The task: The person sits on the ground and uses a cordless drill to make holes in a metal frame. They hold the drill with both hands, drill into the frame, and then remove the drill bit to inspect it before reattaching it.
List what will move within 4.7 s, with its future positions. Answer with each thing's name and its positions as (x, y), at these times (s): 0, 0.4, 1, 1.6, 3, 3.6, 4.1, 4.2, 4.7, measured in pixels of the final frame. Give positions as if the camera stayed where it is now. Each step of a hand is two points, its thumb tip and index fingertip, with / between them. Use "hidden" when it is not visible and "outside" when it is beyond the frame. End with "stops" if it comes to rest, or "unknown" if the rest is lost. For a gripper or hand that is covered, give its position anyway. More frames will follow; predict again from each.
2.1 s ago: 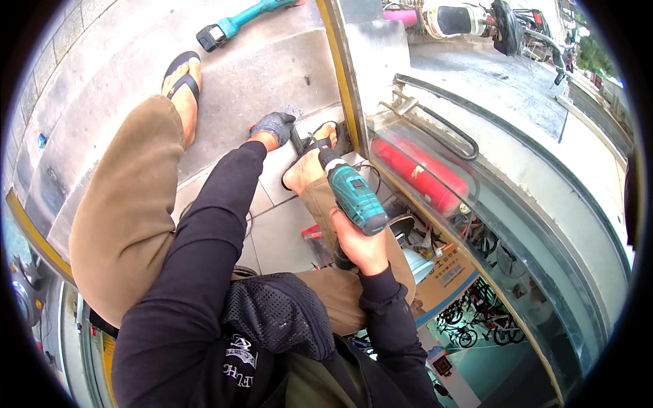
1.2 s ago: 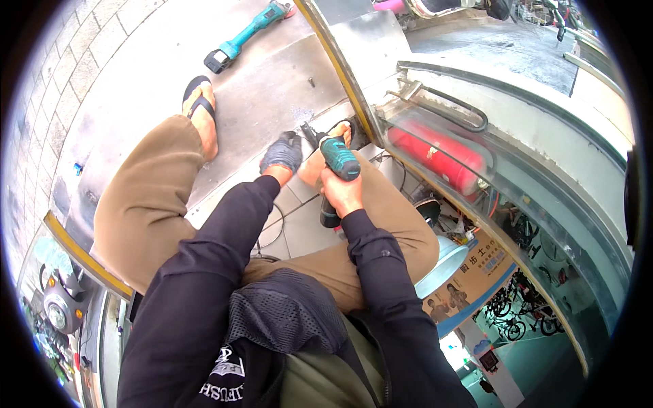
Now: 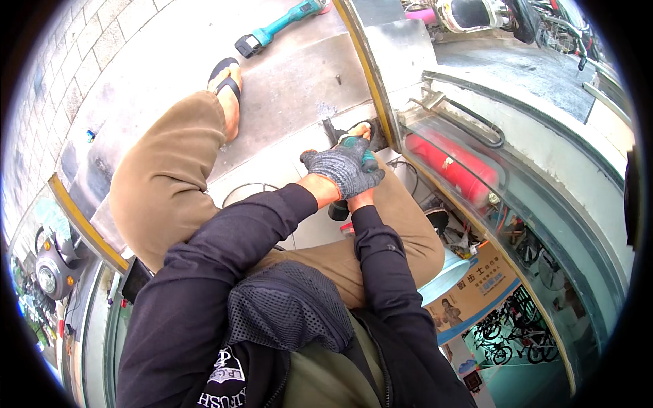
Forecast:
left hand: (381, 175)/(364, 142) (375, 172)/(358, 142) (370, 168)/(360, 148) (370, 165)/(360, 145) (375, 162)/(362, 145) (375, 158)/(362, 141) stops
right hand: (339, 166)/(349, 155) (330, 177)/(341, 159) (329, 172)/(342, 156) (331, 172)/(342, 156) (335, 161)/(343, 153) stops

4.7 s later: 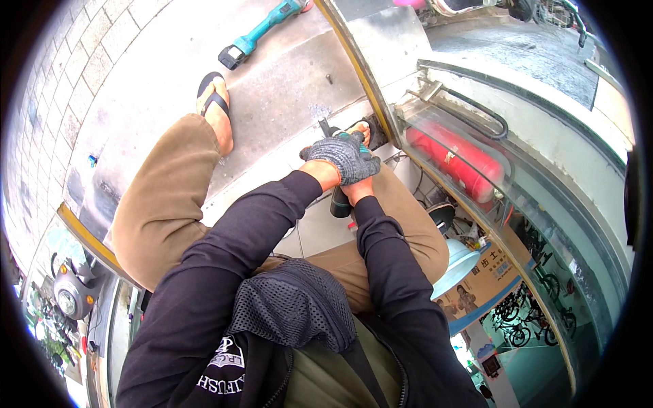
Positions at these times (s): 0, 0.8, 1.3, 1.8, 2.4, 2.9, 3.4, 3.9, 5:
left hand: (374, 162)/(359, 144) (374, 161)/(357, 136) (374, 161)/(356, 141) (371, 164)/(357, 135) (371, 163)/(358, 133) (371, 164)/(358, 133) (370, 165)/(356, 136) (372, 162)/(357, 134) (369, 159)/(360, 127)
right hand: (332, 161)/(340, 147) (333, 161)/(341, 149) (332, 163)/(341, 150) (332, 161)/(340, 149) (331, 162)/(340, 149) (330, 162)/(340, 149) (330, 161)/(339, 147) (330, 163)/(339, 148) (324, 152)/(339, 130)

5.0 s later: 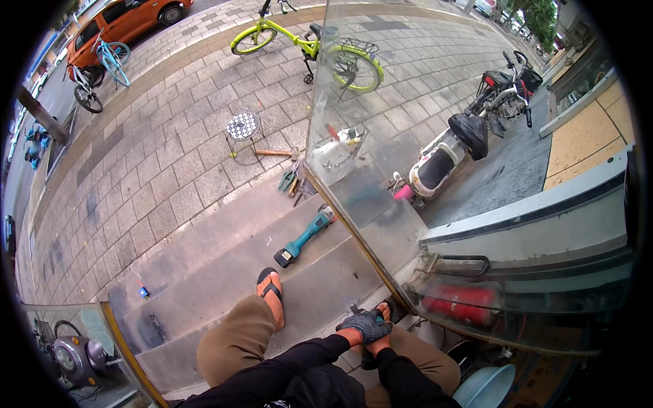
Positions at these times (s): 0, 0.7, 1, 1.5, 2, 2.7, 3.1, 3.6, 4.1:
right hand: (355, 328)/(366, 311) (353, 324)/(363, 309) (355, 326)/(364, 311) (358, 333)/(367, 320) (361, 331)/(367, 320) stops

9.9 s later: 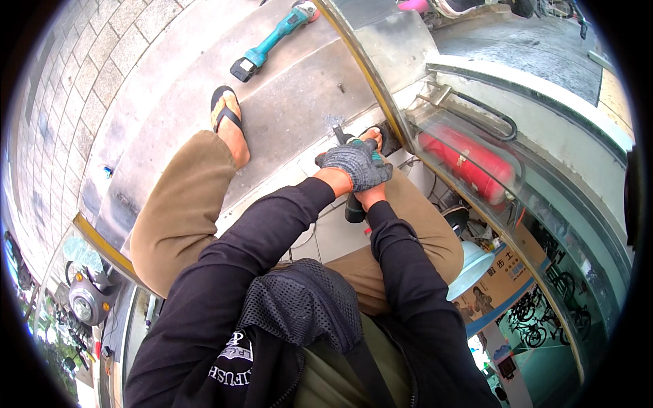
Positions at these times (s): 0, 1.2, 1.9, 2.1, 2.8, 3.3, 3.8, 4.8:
left hand: (386, 170)/(374, 136) (388, 168)/(372, 143) (386, 168)/(375, 138) (387, 168)/(371, 146) (389, 168)/(370, 143) (388, 169)/(369, 150) stops

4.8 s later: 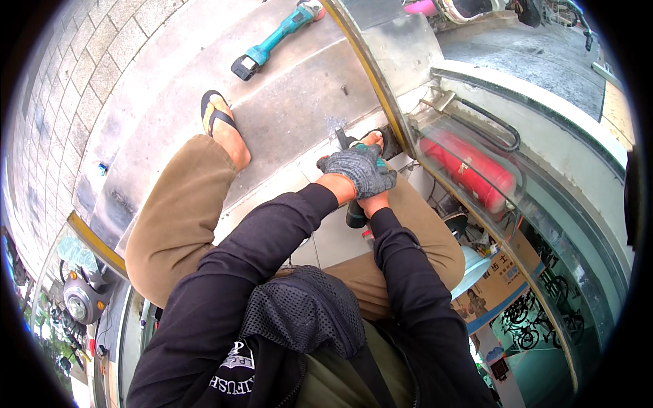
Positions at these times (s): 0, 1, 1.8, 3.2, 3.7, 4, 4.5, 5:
left hand: (391, 176)/(371, 154) (392, 177)/(373, 156) (392, 176)/(375, 151) (392, 175)/(373, 152) (392, 175)/(376, 140) (392, 175)/(375, 137) (392, 176)/(373, 150) (392, 175)/(374, 151)

